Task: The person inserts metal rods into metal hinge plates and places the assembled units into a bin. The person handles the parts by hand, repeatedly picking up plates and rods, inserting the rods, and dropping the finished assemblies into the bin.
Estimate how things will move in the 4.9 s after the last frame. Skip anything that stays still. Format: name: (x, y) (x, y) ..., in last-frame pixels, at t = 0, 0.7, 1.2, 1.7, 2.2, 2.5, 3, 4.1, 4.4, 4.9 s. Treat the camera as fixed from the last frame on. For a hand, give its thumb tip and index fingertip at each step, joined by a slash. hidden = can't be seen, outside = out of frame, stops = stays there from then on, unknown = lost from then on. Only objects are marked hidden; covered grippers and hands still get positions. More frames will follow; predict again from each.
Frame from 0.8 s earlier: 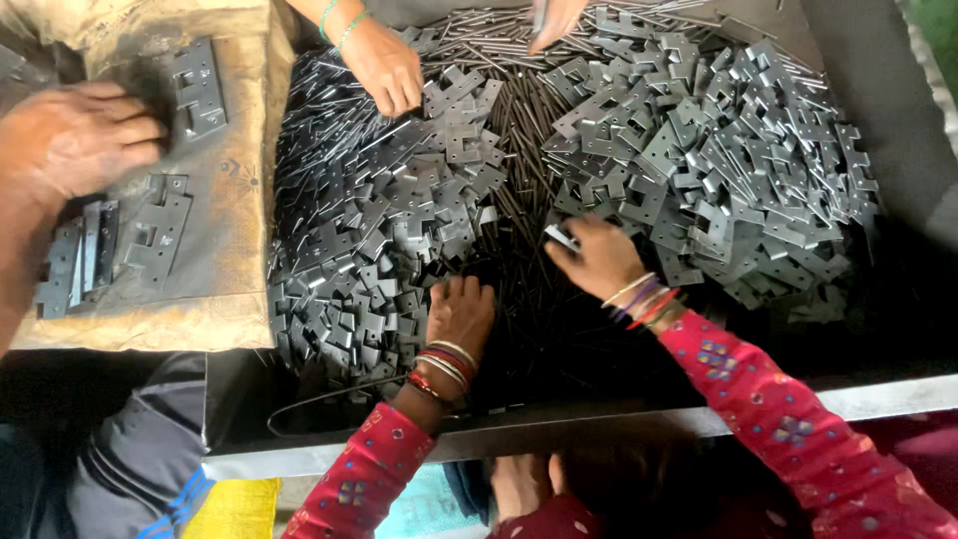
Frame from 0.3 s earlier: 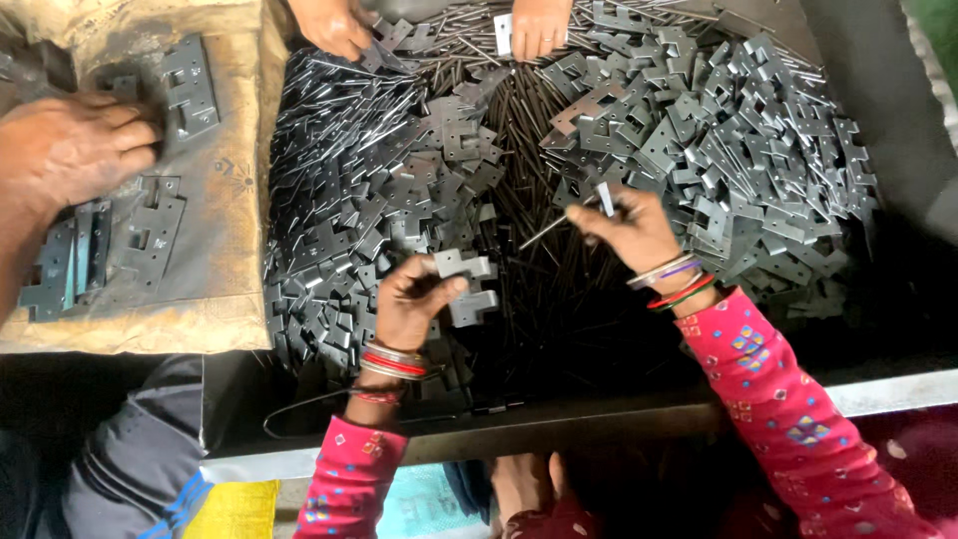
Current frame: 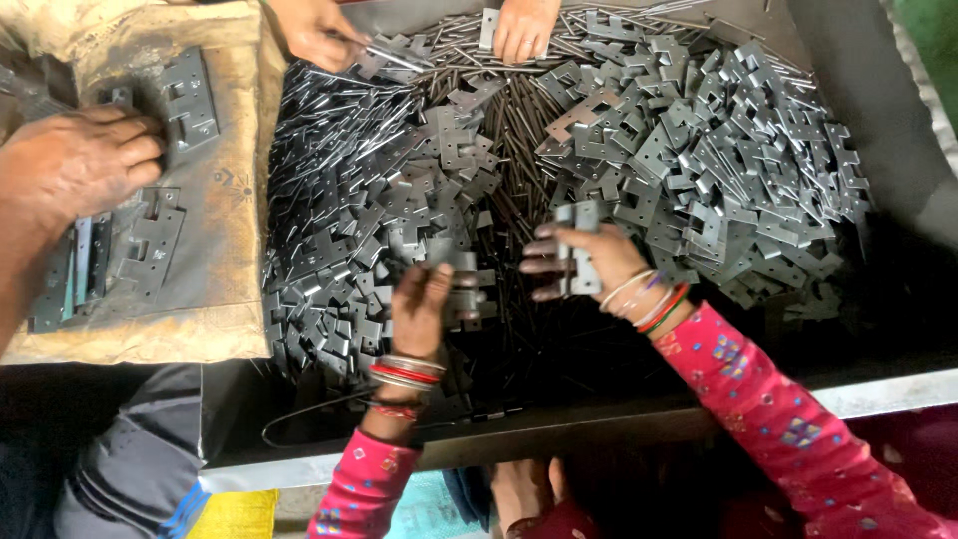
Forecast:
notched steel hinge plate: (455, 284) (193, 134) (124, 188) (124, 188) (124, 188) (124, 188) (124, 188) (124, 188) (124, 188) hidden
notched steel hinge plate: (578, 249) (204, 134) (142, 183) stops
notched steel hinge plate: hidden hidden hidden (613, 213) (537, 236) (592, 215) (518, 252) (437, 262) (593, 365) (274, 206)
notched steel hinge plate: hidden hidden hidden hidden (469, 264) (443, 231) (512, 278) (418, 265) (573, 377) (266, 217)
left hand: (451, 268)/(455, 260) (181, 177)/(167, 149) (250, 186)/(236, 168) (487, 290)/(461, 276) (462, 271)/(459, 264) (413, 245)/(421, 230) (511, 290)/(496, 257) (413, 283)/(421, 254) (560, 383)/(576, 348) (271, 271)/(253, 226)
right hand: (565, 229)/(545, 233) (564, 227)/(576, 211) (568, 237)/(570, 213) (598, 187)/(582, 184) (532, 248)/(537, 240) (575, 207)/(555, 211) (515, 243)/(515, 235) (624, 208)/(644, 176) (570, 245)/(580, 219) (656, 174)/(661, 174)

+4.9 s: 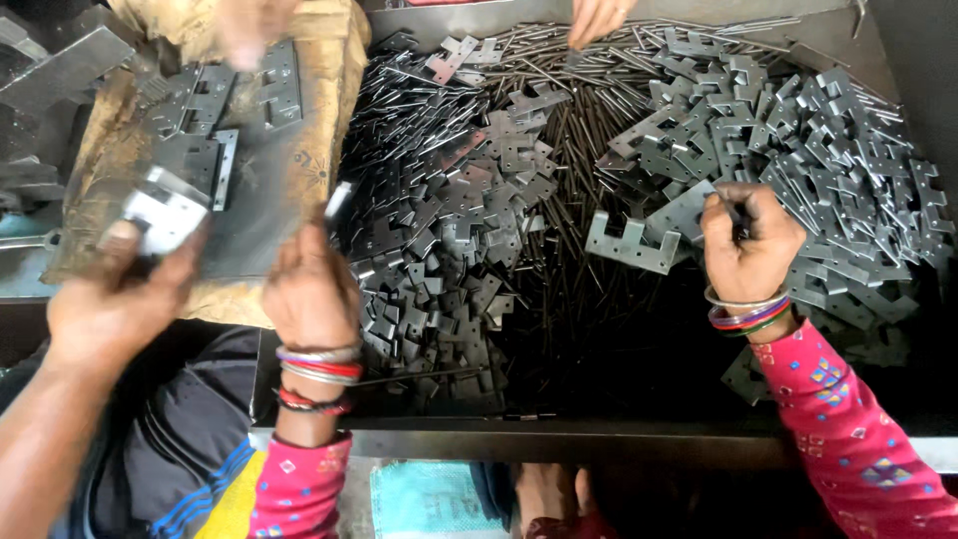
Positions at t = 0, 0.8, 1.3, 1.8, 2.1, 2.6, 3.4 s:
notched steel hinge plate: (338, 199) (250, 228) stops
notched steel hinge plate: (331, 208) (233, 229) stops
notched steel hinge plate: (684, 213) (751, 148) (567, 298) (633, 217) (598, 279) (502, 262) (278, 158)
notched steel hinge plate: hidden hidden (501, 279) (477, 287) (535, 281) (490, 264) (261, 158)
thin steel rod: hidden hidden hidden (586, 275) (583, 308) hidden hidden
left hand: (328, 259)/(318, 216) (488, 289)/(479, 279) (516, 288)/(506, 261) (464, 262)/(473, 264) (543, 292)/(529, 266) (480, 295)/(475, 259) (417, 223)/(391, 196)
right hand: (713, 199)/(718, 199) (756, 200)/(756, 168) (569, 314)/(565, 294) (601, 238)/(596, 239) (588, 252)/(565, 265) (650, 290)/(645, 261) (679, 229)/(663, 224)

